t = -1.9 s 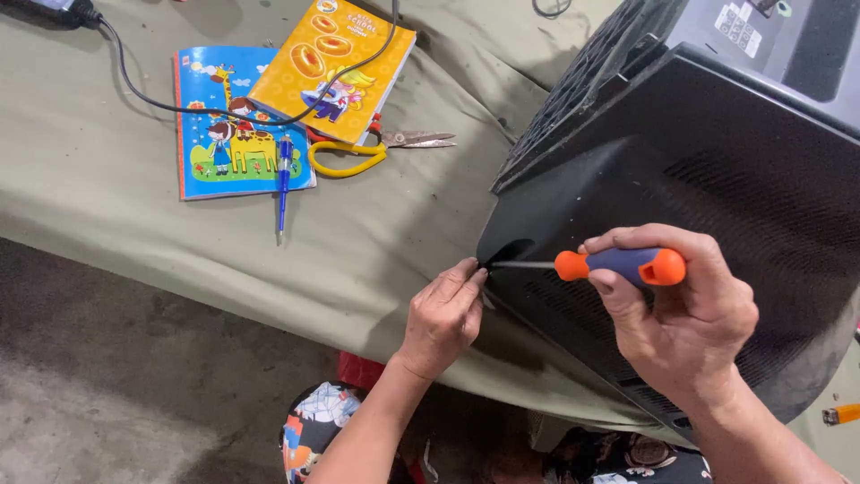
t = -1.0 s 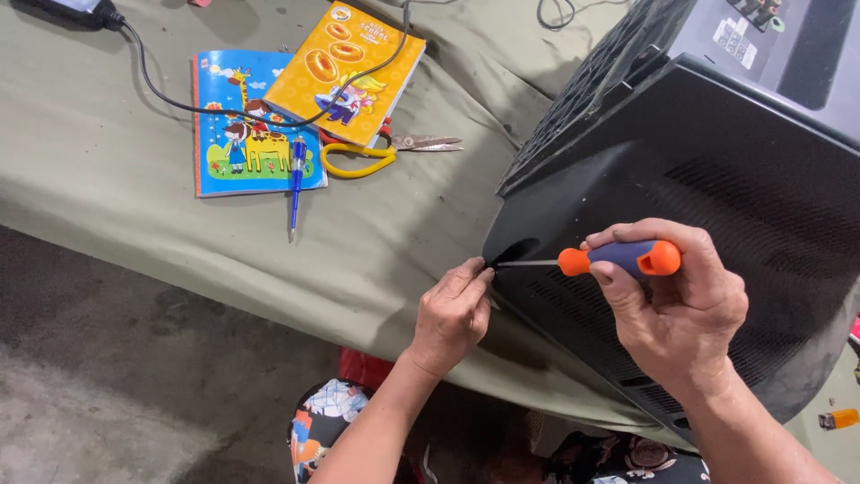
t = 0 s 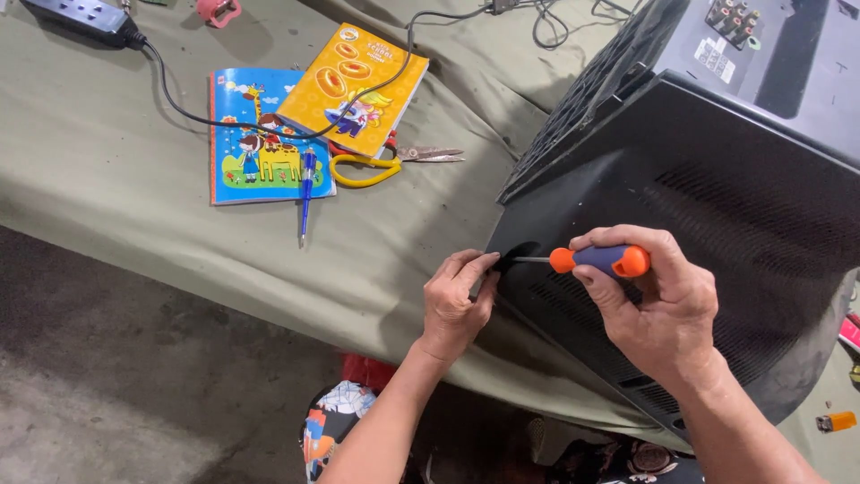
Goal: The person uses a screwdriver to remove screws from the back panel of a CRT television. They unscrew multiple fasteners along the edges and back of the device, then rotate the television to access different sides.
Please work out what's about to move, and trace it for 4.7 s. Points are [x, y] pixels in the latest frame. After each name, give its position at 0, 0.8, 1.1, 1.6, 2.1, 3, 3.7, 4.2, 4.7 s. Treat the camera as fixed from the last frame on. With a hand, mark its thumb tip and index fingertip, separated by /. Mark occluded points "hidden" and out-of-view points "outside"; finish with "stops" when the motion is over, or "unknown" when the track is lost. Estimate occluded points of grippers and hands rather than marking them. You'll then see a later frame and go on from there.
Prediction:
orange and blue screwdriver: [579, 259] [572, 226] [579, 230] [579, 231] [578, 220] [574, 225] [577, 228] stops
left hand: [490, 276]/[493, 253] [554, 237]/[548, 242] [552, 240]/[547, 245] [569, 251]/[579, 215] [573, 242]/[570, 217] [561, 252]/[564, 225] [564, 256]/[567, 225] [560, 254]/[570, 226] [570, 256]/[570, 226]
right hand: [578, 274]/[601, 239] [563, 212]/[594, 210] [578, 218]/[605, 191] [586, 203]/[608, 202] [581, 216]/[599, 174] [588, 215]/[617, 202] [604, 237]/[592, 201] [598, 240]/[595, 210] [598, 231]/[606, 209]

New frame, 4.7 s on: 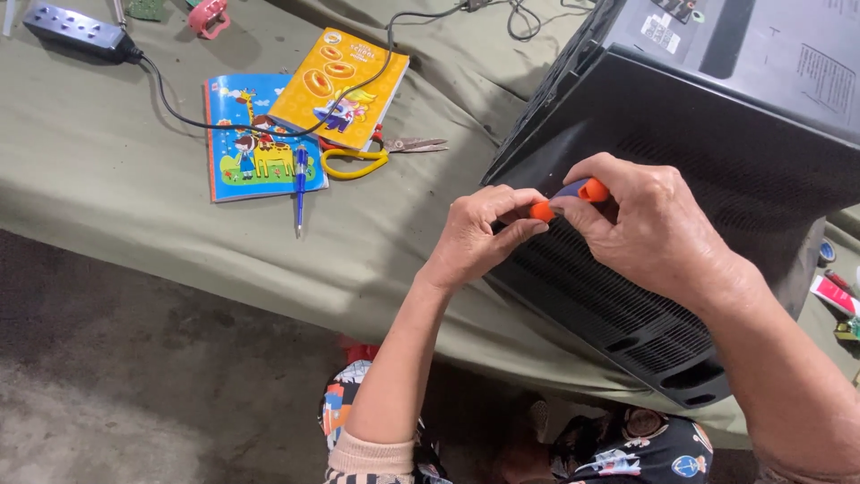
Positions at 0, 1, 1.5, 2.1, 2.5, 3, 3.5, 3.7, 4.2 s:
left hand: [545, 230]/[543, 204] [540, 228]/[544, 205] [540, 227]/[533, 215] [540, 229]/[538, 212] [543, 230]/[537, 215] [528, 223]/[533, 212] [524, 221]/[533, 218] [522, 221]/[531, 217] [520, 219]/[526, 213]
right hand: [567, 205]/[573, 184] [574, 209]/[569, 182] [577, 197]/[580, 163] [578, 199]/[567, 178] [578, 195]/[579, 177] [576, 202]/[556, 184] [591, 203]/[584, 176] [588, 207]/[579, 175] [582, 197]/[587, 179]

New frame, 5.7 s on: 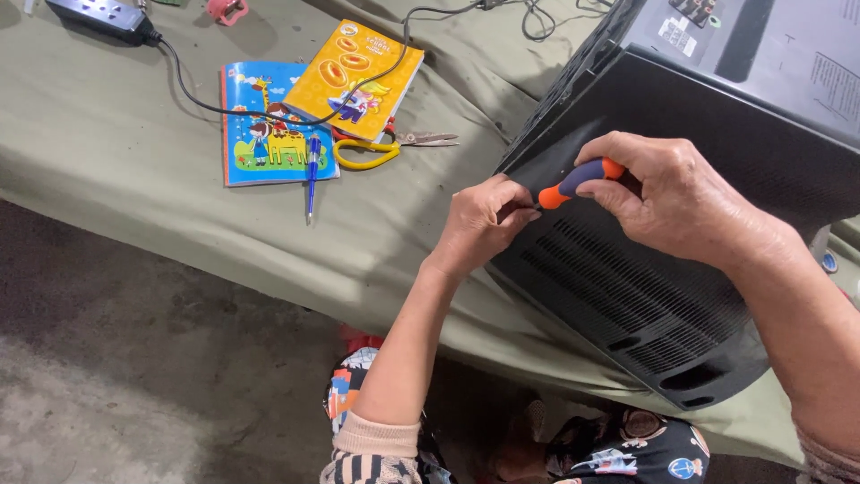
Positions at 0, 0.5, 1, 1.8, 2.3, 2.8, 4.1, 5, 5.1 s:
orange and blue screwdriver: [563, 192] [569, 192] [558, 199] [569, 195] [564, 197] [573, 209] [578, 207] [554, 209] [563, 199]
left hand: [530, 217]/[527, 206] [511, 210]/[521, 205] [481, 228]/[497, 206] [479, 229]/[494, 211] [476, 229]/[493, 215] stops
right hand: [591, 191]/[583, 166] [590, 186]/[594, 171] [576, 198]/[574, 165] [586, 194]/[590, 154] [594, 212]/[575, 178] [616, 230]/[587, 204] [623, 231]/[596, 191] [584, 227]/[569, 190] [598, 210]/[583, 174]

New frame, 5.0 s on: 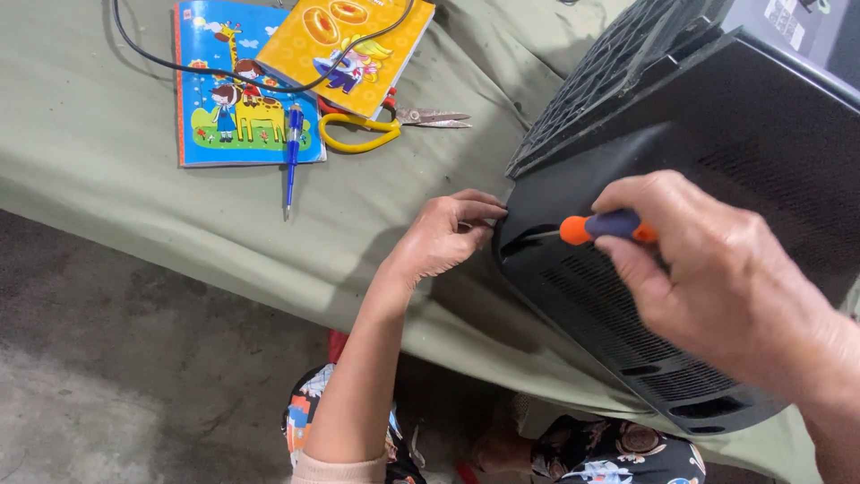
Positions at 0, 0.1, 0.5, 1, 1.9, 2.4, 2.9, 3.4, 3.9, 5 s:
orange and blue screwdriver: [589, 229] [600, 217] [600, 218] [597, 214] [608, 199] [606, 207] [610, 208] [607, 217] [610, 216] [606, 208]
left hand: [479, 234]/[502, 218] [481, 232]/[500, 219] [532, 239]/[544, 232] [558, 231]/[567, 222] [582, 224]/[594, 203] [578, 232]/[594, 212] [592, 234]/[603, 213] [588, 239]/[595, 223] [591, 239]/[593, 221] [586, 234]/[576, 219]
right hand: [624, 254]/[612, 209] [643, 234]/[631, 190] [636, 238]/[622, 196] [627, 229]/[622, 189] [624, 212]/[617, 182] [625, 208]/[638, 180] [650, 208]/[666, 178] [658, 237]/[646, 189] [645, 228]/[636, 194] [643, 221]/[627, 186]

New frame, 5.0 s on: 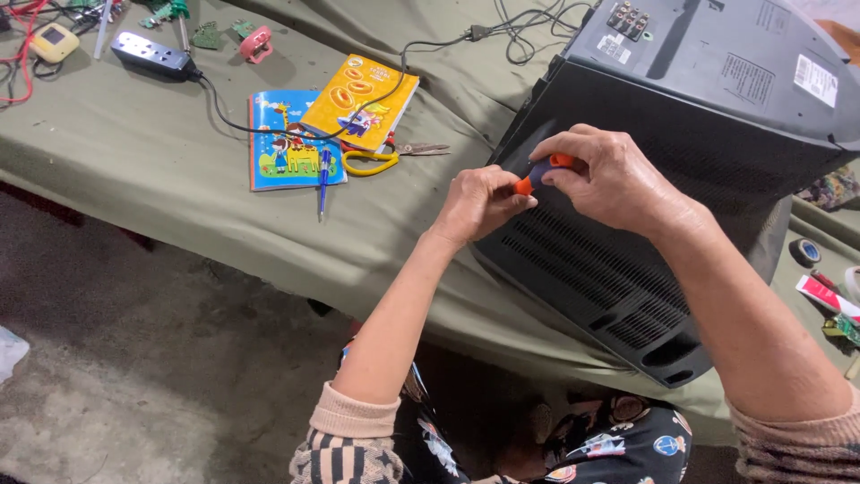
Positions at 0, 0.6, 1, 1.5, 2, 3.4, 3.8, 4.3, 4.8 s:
left hand: [531, 205]/[523, 196] [531, 194]/[533, 180] [529, 191]/[531, 180] [534, 194]/[530, 185] [531, 195]/[527, 190] [539, 197]/[525, 197] [530, 196]/[523, 194] [530, 195]/[529, 187] [537, 197]/[530, 187]
right hand: [548, 176]/[534, 156] [545, 171]/[533, 154] [553, 165]/[553, 154] [552, 170]/[542, 151] [540, 168]/[532, 148] [553, 169]/[545, 153] [554, 169]/[554, 156] [552, 174]/[543, 146] [554, 174]/[548, 154]

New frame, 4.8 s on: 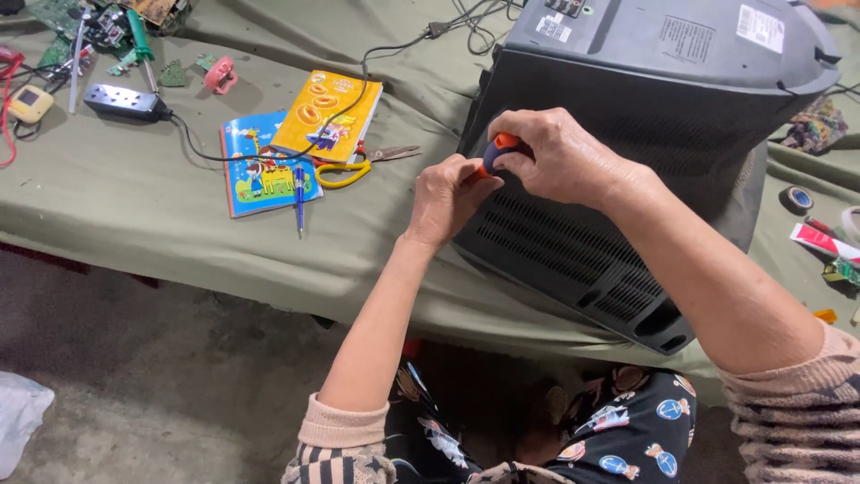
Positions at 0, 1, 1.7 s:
right hand: [504, 162]/[495, 143] [499, 164]/[499, 136] [488, 174]/[478, 139]

